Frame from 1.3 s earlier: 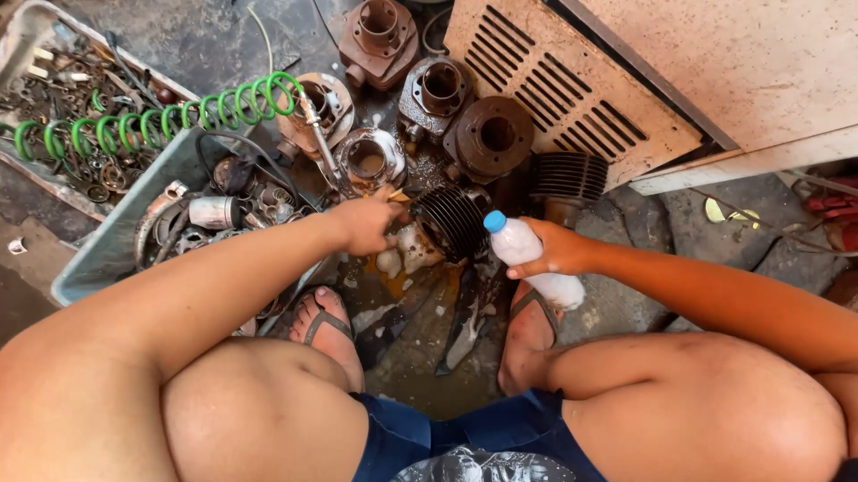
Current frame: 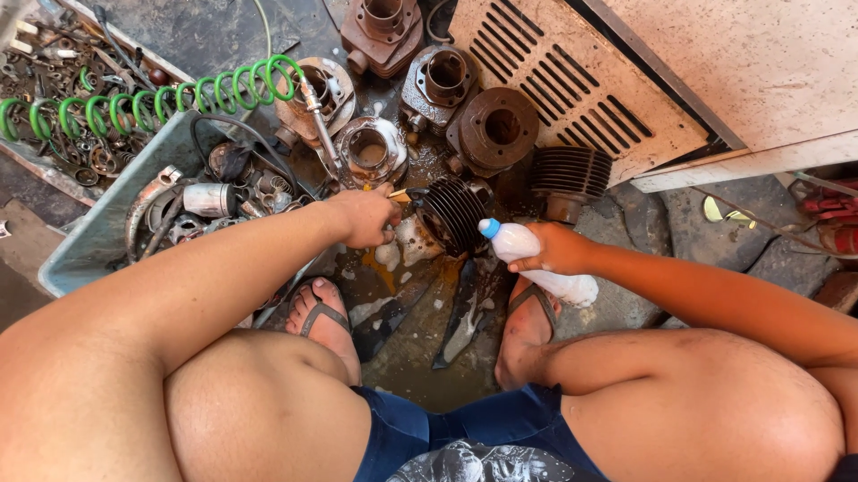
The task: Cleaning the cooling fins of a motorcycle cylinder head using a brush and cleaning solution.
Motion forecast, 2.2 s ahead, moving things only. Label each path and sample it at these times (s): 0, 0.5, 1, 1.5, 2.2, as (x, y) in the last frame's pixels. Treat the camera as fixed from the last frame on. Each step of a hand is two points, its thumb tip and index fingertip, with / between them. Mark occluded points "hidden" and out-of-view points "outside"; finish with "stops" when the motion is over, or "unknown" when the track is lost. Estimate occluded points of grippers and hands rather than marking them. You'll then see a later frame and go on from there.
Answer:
white plastic bottle with blue cap: (536, 262) (532, 260) (523, 261) stops
right hand: (502, 271)/(512, 245) (498, 265)/(506, 237) (488, 268)/(500, 241) (481, 264)/(496, 242) (486, 269)/(495, 246)

